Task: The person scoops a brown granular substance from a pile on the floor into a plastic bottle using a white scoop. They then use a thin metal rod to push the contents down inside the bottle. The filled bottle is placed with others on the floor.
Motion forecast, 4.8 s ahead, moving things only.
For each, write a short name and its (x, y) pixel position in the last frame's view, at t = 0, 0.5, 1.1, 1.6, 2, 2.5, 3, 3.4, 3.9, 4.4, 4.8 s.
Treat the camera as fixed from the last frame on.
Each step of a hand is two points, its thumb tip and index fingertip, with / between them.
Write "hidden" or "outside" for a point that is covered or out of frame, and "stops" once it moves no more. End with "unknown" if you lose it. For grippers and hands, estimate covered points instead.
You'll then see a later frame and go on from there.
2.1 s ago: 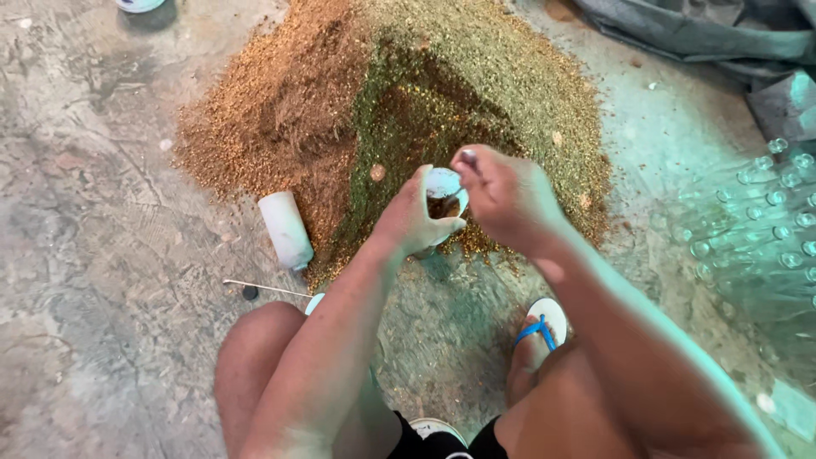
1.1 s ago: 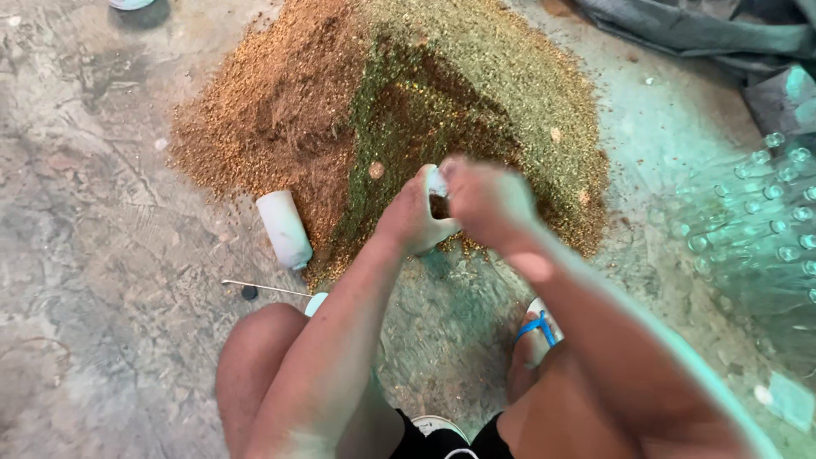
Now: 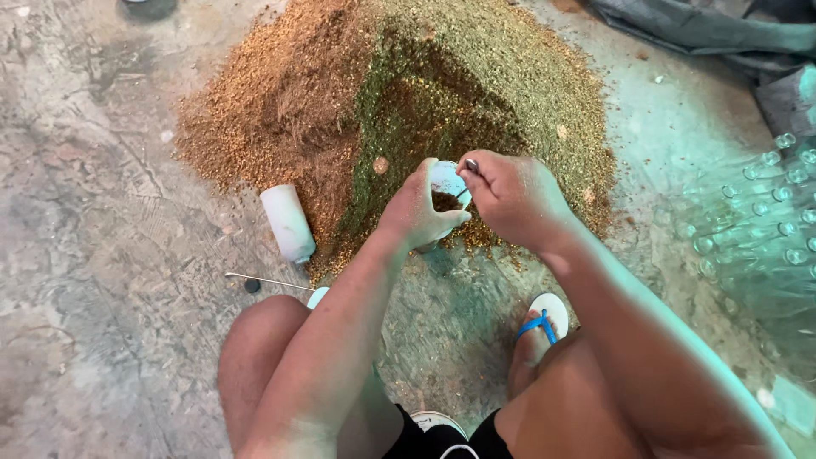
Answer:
thin metal rod with looped end: (464, 189) (449, 185) (463, 183) (446, 182) (462, 187) (447, 184) (459, 188) (465, 183) stops
right hand: (468, 165)/(466, 186) (450, 189)/(458, 191) (466, 158)/(478, 184) (450, 189)/(456, 207) (462, 166)/(465, 174) (451, 180)/(461, 195) (455, 176)/(456, 178) (453, 190)/(451, 191) (478, 146)/(477, 156) (484, 155)/(484, 156) (474, 153)/(473, 163)

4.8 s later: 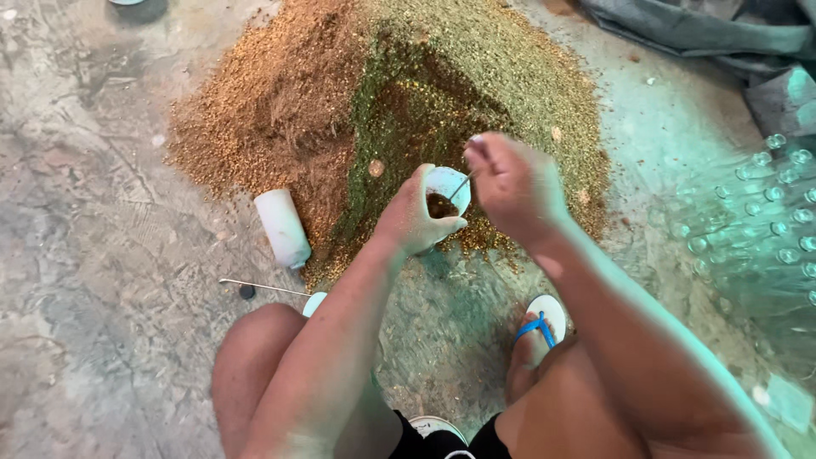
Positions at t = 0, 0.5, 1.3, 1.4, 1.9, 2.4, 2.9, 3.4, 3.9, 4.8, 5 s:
thin metal rod with looped end: (462, 185) (440, 191) (444, 185) (450, 187) (452, 189) (462, 189) (459, 184) (601, 102) (514, 132) (510, 119) (510, 119)
white plastic funnel cup: (445, 198) (437, 194) (434, 193) (438, 196) (438, 195) (445, 196) (446, 197) (440, 196) (442, 200) (435, 195) (453, 161)
left hand: (462, 223)/(432, 170) (467, 222)/(442, 175) (462, 220)/(437, 173) (463, 225)/(434, 173) (469, 225)/(439, 173) (462, 222)/(435, 171) (466, 224)/(436, 173) (461, 220)/(425, 166) (460, 218)/(426, 170) (431, 245)/(421, 230) (432, 238)/(423, 229)
right hand: (470, 157)/(470, 167) (445, 196)/(452, 200) (446, 192)/(454, 198) (454, 167)/(457, 188) (454, 180)/(456, 192) (474, 167)/(472, 184) (458, 154)/(461, 166) outside/(710, 23) (511, 127)/(510, 131) (427, 208)/(440, 144) (447, 162)/(479, 104)

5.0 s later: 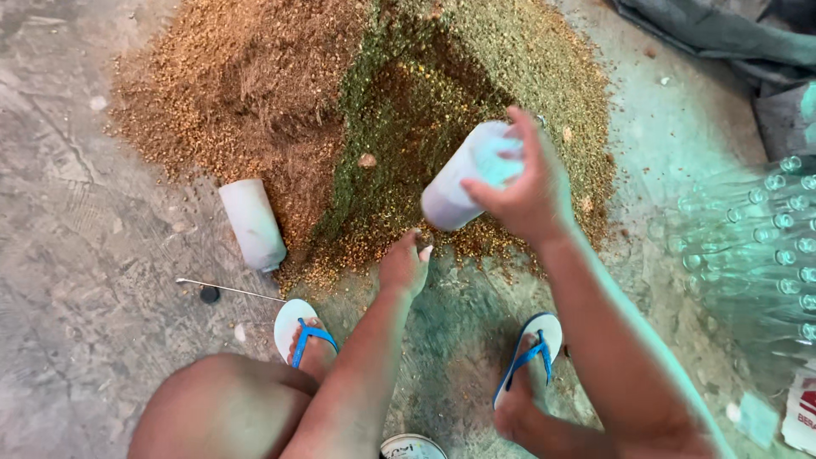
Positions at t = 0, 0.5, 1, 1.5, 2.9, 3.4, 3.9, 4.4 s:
white plastic funnel cup: (471, 177) (431, 193) stops
clear glass bottle of grain mix: (422, 245) (405, 255) (414, 276) (419, 226) (630, 349) (629, 370) (621, 376) (641, 365)
small black round cap: (573, 353) (573, 353) (573, 353) (573, 353) (573, 353) (586, 351) (598, 348) (605, 344)
left hand: (428, 247)/(417, 234) (408, 262)/(400, 244) (414, 265)/(400, 253) (432, 224)/(418, 213) (616, 314)/(611, 305) (607, 337)/(604, 331) (589, 348)/(573, 343) (592, 349)/(587, 334)
right hand: (465, 180)/(510, 111) (423, 188)/(457, 149) (421, 214)/(470, 175) (412, 255)/(417, 213) (615, 332)/(622, 336) (619, 361)/(634, 362) (610, 370)/(629, 369) (634, 359)/(639, 362)

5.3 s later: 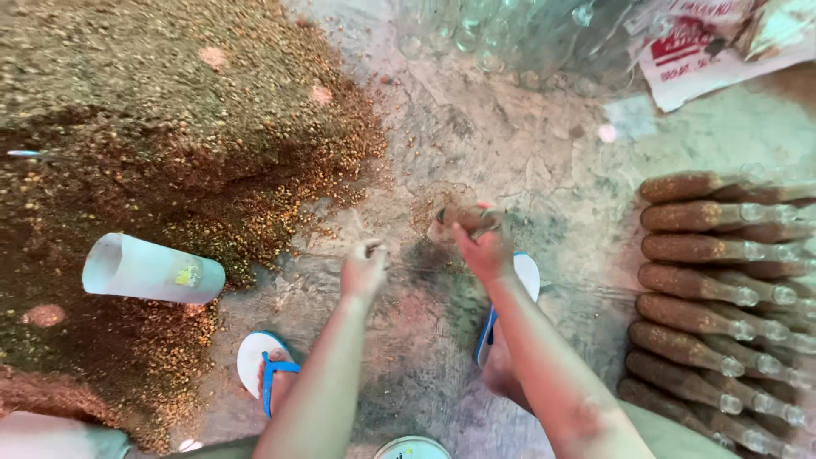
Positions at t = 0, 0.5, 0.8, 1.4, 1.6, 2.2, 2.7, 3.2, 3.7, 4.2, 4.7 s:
clear glass bottle of grain mix: (468, 218) (469, 205) (464, 213) (466, 210) (482, 202) (490, 222) (462, 225) (462, 215) (457, 220) (463, 215) (463, 214)
left hand: (389, 250)/(385, 246) (280, 306)/(281, 278) (266, 307)/(259, 282) (359, 243)/(348, 225) (418, 225)/(413, 215) (441, 234)/(434, 211) (401, 243)/(388, 233) (257, 364)/(247, 352) (322, 310)/(315, 271) (435, 241)/(432, 233) (454, 240)/(449, 221)
right hand: (451, 201)/(467, 230) (455, 206)/(465, 207) (456, 206)/(466, 203) (461, 209)/(465, 205) (471, 199)/(480, 198) (482, 222)/(495, 210) (446, 221)/(459, 206) (451, 220)/(469, 198) (453, 215)/(454, 225) (460, 216)/(470, 212) (449, 221)/(466, 208)

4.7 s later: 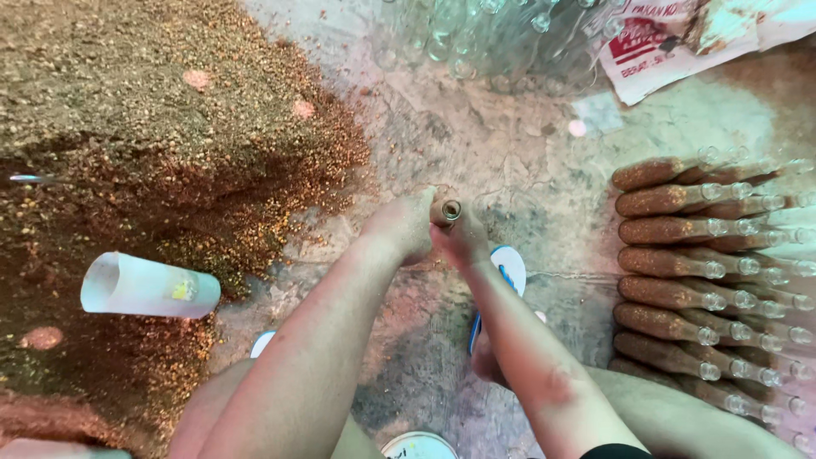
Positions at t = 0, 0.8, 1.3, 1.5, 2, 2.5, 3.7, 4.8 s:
left hand: (436, 236)/(431, 219) (418, 225)/(417, 210) (411, 236)/(410, 220) (402, 229)/(409, 207) (400, 232)/(409, 206) (404, 235)/(406, 217) (395, 246)/(405, 220) (382, 239)/(389, 228)
right hand: (434, 221)/(448, 208) (439, 216)/(448, 202) (432, 227)/(436, 220) (429, 229)/(438, 215) (428, 214)/(443, 195) (434, 214)/(439, 201) (428, 217)/(442, 216) (426, 225)/(437, 215)

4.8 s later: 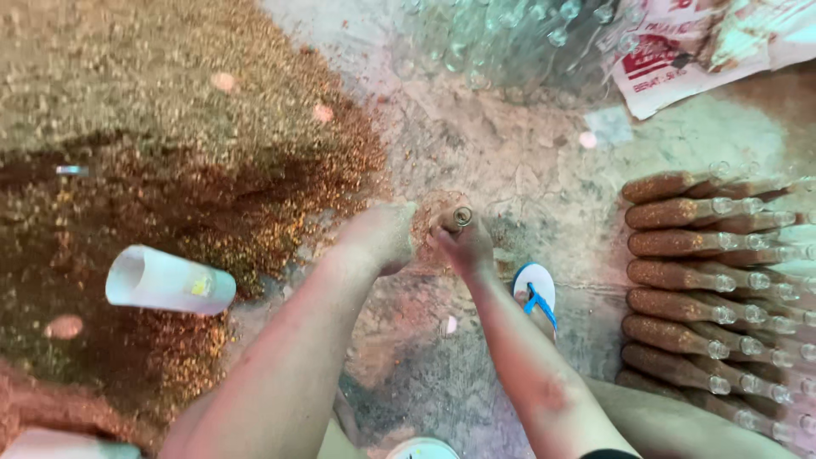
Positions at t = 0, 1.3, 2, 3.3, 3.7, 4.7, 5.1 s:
clear glass bottle of grain mix: (455, 221) (458, 220) (316, 234) (218, 269) (196, 270) (174, 249) (173, 249)
left hand: (400, 241)/(406, 230) (398, 251)/(398, 244) (349, 318)/(310, 247) (240, 288)/(220, 263) (217, 288)/(197, 266) (184, 283)/(165, 260) (197, 265)/(179, 241)
right hand: (439, 230)/(450, 220) (443, 229)/(453, 230) (299, 276)/(295, 195) (287, 236)/(293, 240) (253, 201)/(249, 200) (181, 209)/(149, 183) (186, 202)/(140, 181)

